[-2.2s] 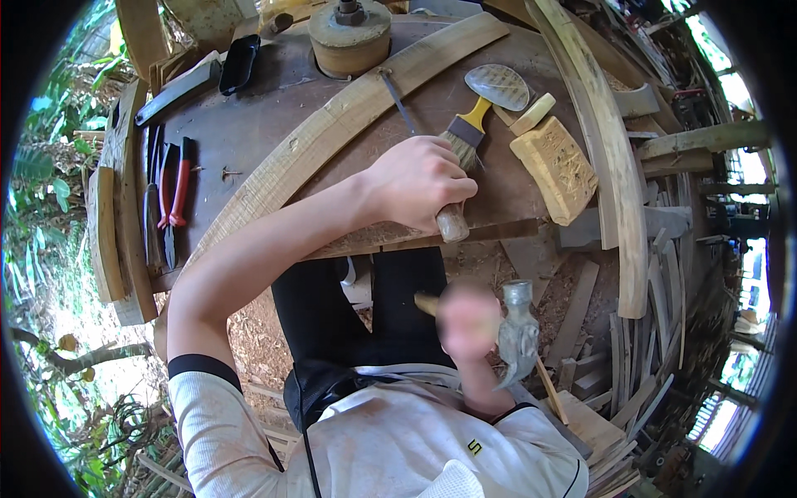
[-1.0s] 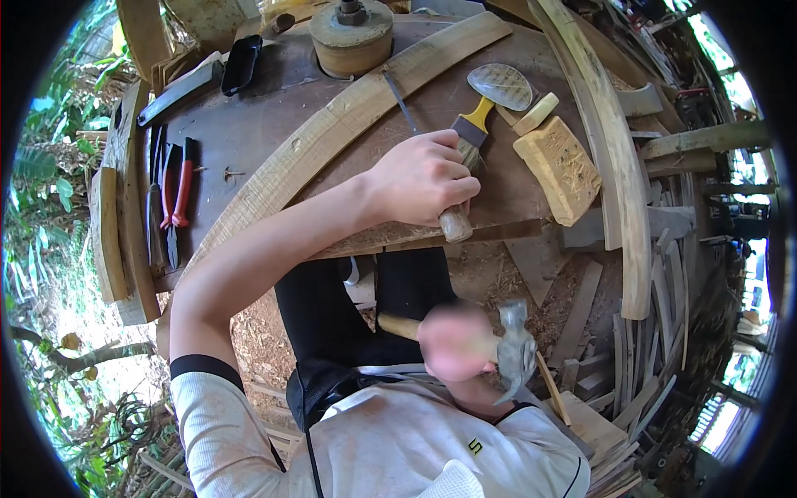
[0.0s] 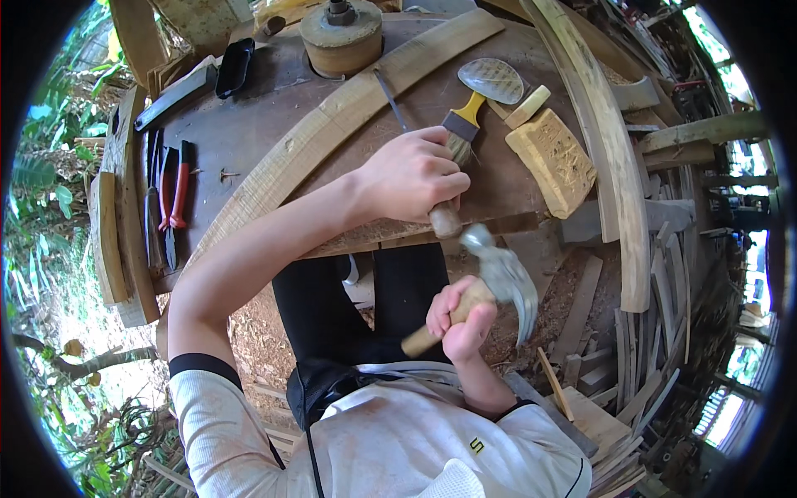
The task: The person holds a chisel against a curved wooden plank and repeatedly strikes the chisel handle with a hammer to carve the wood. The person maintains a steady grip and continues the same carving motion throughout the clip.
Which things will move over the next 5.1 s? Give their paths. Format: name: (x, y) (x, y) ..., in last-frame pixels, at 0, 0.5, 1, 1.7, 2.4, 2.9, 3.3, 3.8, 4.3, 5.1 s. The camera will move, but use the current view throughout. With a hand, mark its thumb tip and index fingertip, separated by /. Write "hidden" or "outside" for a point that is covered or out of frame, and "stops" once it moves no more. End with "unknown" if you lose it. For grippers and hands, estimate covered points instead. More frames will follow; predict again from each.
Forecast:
wood-handled chisel: (416, 153) (416, 154) (346, 74) (342, 175) (360, 167) (370, 152) (366, 156) stops
claw hammer: (479, 296) (497, 305) (464, 292) (449, 301) (424, 298) (424, 298) (422, 298) (427, 322) (401, 330) (376, 304)
left hand: (452, 205)/(443, 194) (451, 205)/(441, 194) (405, 66)/(382, 76) (363, 201)/(353, 193) (401, 191)/(374, 186) (414, 179)/(388, 161) (397, 171)/(379, 176) (395, 179)/(375, 182) (389, 172)/(370, 177) (393, 175)/(369, 175)
right hand: (497, 320)/(454, 304) (503, 315)/(461, 304) (470, 300)/(438, 307) (451, 300)/(428, 315) (423, 296)/(406, 312) (426, 296)/(407, 313) (422, 298)/(403, 313) (407, 342)/(403, 328) (388, 349)/(406, 317) (372, 329)/(397, 289)

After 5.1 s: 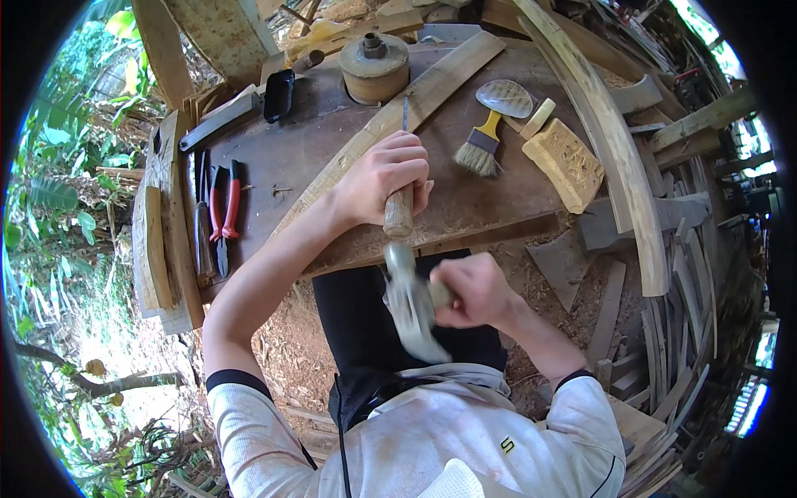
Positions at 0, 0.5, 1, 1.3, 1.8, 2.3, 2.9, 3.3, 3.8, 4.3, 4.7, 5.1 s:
wood-handled chisel: (402, 169) (403, 166) (407, 160) (410, 161) (415, 159) (407, 170) (414, 192) (408, 201) (415, 201) (413, 198) (409, 189) (411, 181)
claw hammer: (420, 300) (419, 307) (421, 280) (418, 297) (429, 314) (424, 324) (471, 302) (479, 298) (466, 306) (465, 325) (437, 324) (454, 346)
left hand: (428, 185)/(408, 186) (426, 182)/(410, 182) (432, 184)/(418, 179) (434, 186)/(420, 179) (438, 185)/(424, 178) (435, 190)/(418, 188) (445, 217)/(429, 207) (441, 219)/(419, 218) (445, 221)/(427, 218) (447, 210)/(426, 215) (440, 198)/(421, 199) (441, 187)/(423, 192)
right hand: (418, 323)/(438, 286) (419, 318)/(441, 283) (423, 315)/(444, 276) (421, 314)/(443, 279) (428, 317)/(446, 277) (426, 331)/(445, 297) (462, 319)/(470, 299) (469, 311)/(472, 296) (460, 323)/(462, 301) (457, 344)/(467, 315) (436, 342)/(450, 318) (438, 343)/(448, 315)

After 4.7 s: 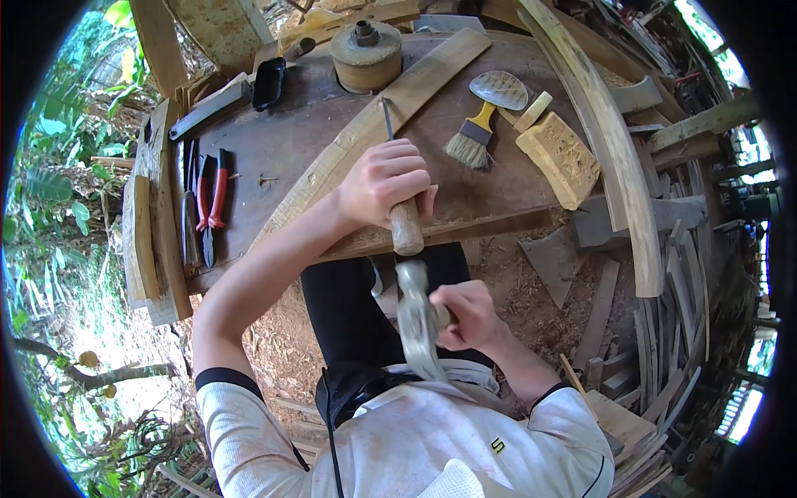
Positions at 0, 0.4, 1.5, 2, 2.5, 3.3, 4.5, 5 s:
wood-handled chisel: (398, 181) (401, 172) (399, 181) (403, 176) (404, 172) (408, 175) (417, 172) (418, 170)
claw hammer: (425, 320) (441, 344) (426, 336) (426, 345) (416, 318) (438, 308) (442, 323) (442, 309)
left hand: (431, 190)/(411, 191) (433, 179)/(413, 183) (432, 186)/(410, 194) (432, 182)/(416, 189) (435, 182)/(420, 186) (434, 204)/(421, 197) (431, 214)/(430, 201) (434, 211)/(433, 198)
right hand: (423, 338)/(438, 314) (424, 340)/(436, 311) (420, 351)/(435, 320) (416, 343)/(429, 314) (411, 320)/(428, 300) (438, 342)/(453, 306) (434, 324)/(446, 304) (433, 318)/(444, 296)

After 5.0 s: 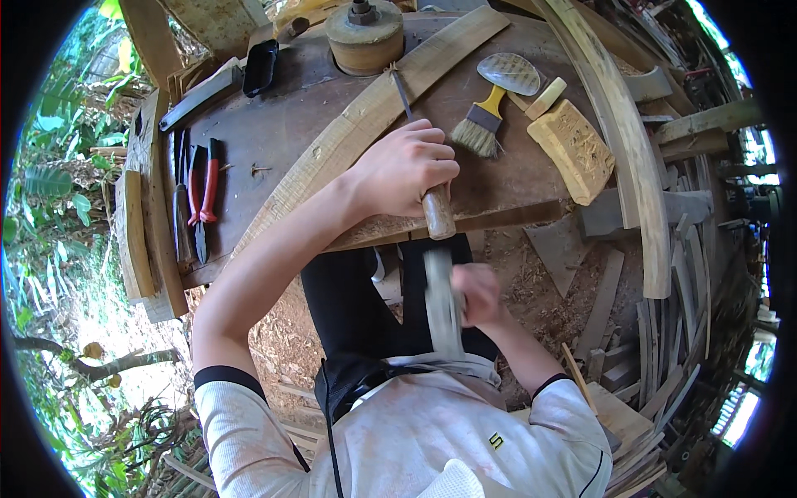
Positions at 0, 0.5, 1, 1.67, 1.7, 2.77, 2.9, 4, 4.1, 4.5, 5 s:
claw hammer: (445, 304) (442, 299) (478, 294) (480, 291) (480, 291) (483, 299) (487, 304) (452, 284) (465, 305) (477, 295) (475, 298)
right hand: (435, 313)/(447, 289) (433, 317)/(445, 298) (466, 308)/(458, 290) (467, 296)/(465, 301) (466, 297)/(465, 301) (457, 315)/(459, 307) (463, 323)/(458, 301) (441, 307)/(447, 301) (444, 310)/(449, 305) (459, 317)/(461, 304) (450, 311)/(453, 304)

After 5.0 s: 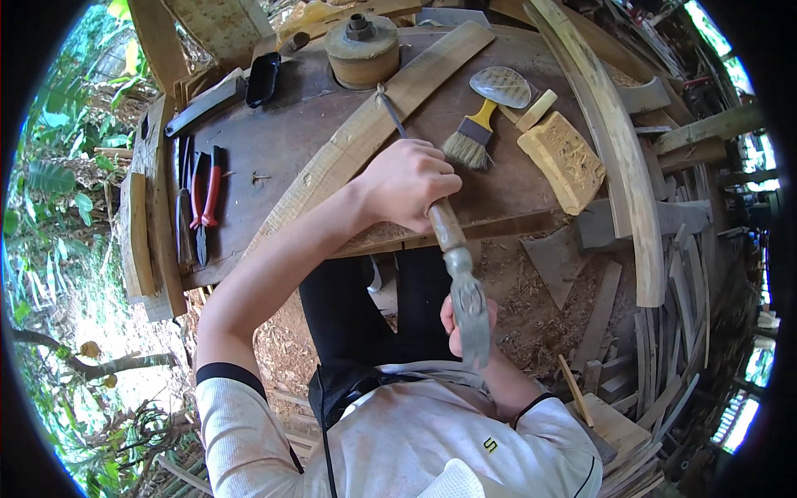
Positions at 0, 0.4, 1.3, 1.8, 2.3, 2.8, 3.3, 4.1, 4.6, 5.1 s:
wood-handled chisel: (422, 174) (425, 172) (401, 163) (419, 177) (419, 181) (427, 179) (424, 176) (422, 178) stops
claw hammer: (467, 308) (460, 302) (500, 286) (492, 284) (493, 281) (496, 280) (487, 295) (486, 297) stops
left hand: (431, 213)/(431, 192) (436, 211)/(435, 192) (441, 164)/(416, 161) (425, 217)/(427, 195) (428, 217)/(429, 197) (437, 223)/(439, 202) (440, 218)/(434, 195) stops
right hand: (441, 319)/(444, 313) (436, 321)/(439, 314) (518, 291)/(478, 286) (507, 291)/(469, 285) (507, 287)/(468, 285) (511, 286)/(472, 284) (487, 310)/(460, 297) (477, 311)/(458, 298) (471, 309)/(454, 300) (465, 306)/(452, 302)

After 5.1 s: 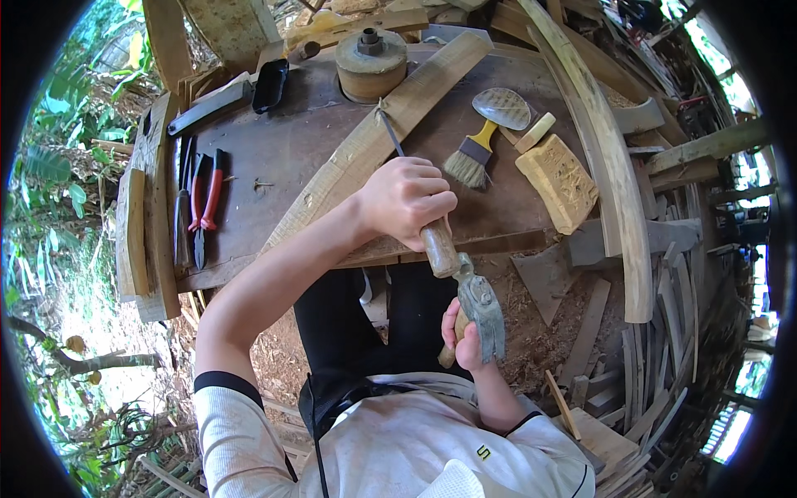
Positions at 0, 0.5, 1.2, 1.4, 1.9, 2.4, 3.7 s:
claw hammer: (473, 311) (472, 310) (471, 312) (472, 315) (475, 346) (479, 335) (478, 348)
right hand: (458, 319)/(445, 315) (457, 320)/(444, 316) (460, 324)/(445, 319) (462, 328)/(446, 320) (445, 334)/(449, 324) (462, 337)/(454, 318) (462, 346)/(446, 332)

